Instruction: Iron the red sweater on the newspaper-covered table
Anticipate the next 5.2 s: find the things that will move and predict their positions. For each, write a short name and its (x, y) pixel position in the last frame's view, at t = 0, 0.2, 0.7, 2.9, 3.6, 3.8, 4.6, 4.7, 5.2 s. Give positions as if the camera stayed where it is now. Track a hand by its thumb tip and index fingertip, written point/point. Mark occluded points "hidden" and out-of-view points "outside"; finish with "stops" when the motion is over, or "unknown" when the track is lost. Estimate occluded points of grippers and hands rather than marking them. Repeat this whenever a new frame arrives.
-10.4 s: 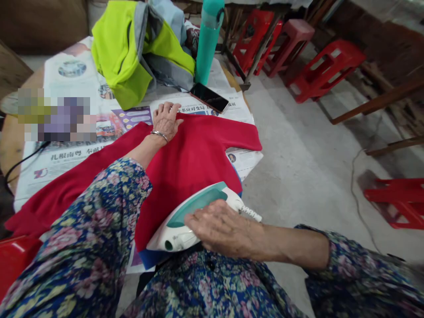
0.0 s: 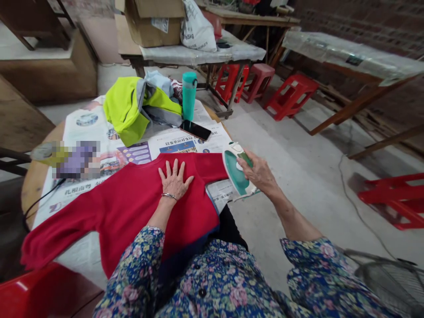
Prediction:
white and teal clothes iron: (240, 171) (218, 181) (240, 169) hidden (250, 167) (251, 171) (253, 173) (245, 179) (210, 210)
left hand: (189, 176)/(183, 163) (181, 174)/(183, 164) (179, 174)/(183, 164) (176, 173)/(179, 162) (177, 171)/(181, 162) (177, 172)/(181, 162) (178, 172)/(182, 162) (178, 172)/(182, 163) (172, 174)/(182, 168)
right hand: (234, 159)/(234, 151) (214, 172)/(212, 160) (238, 156)/(236, 152) unknown

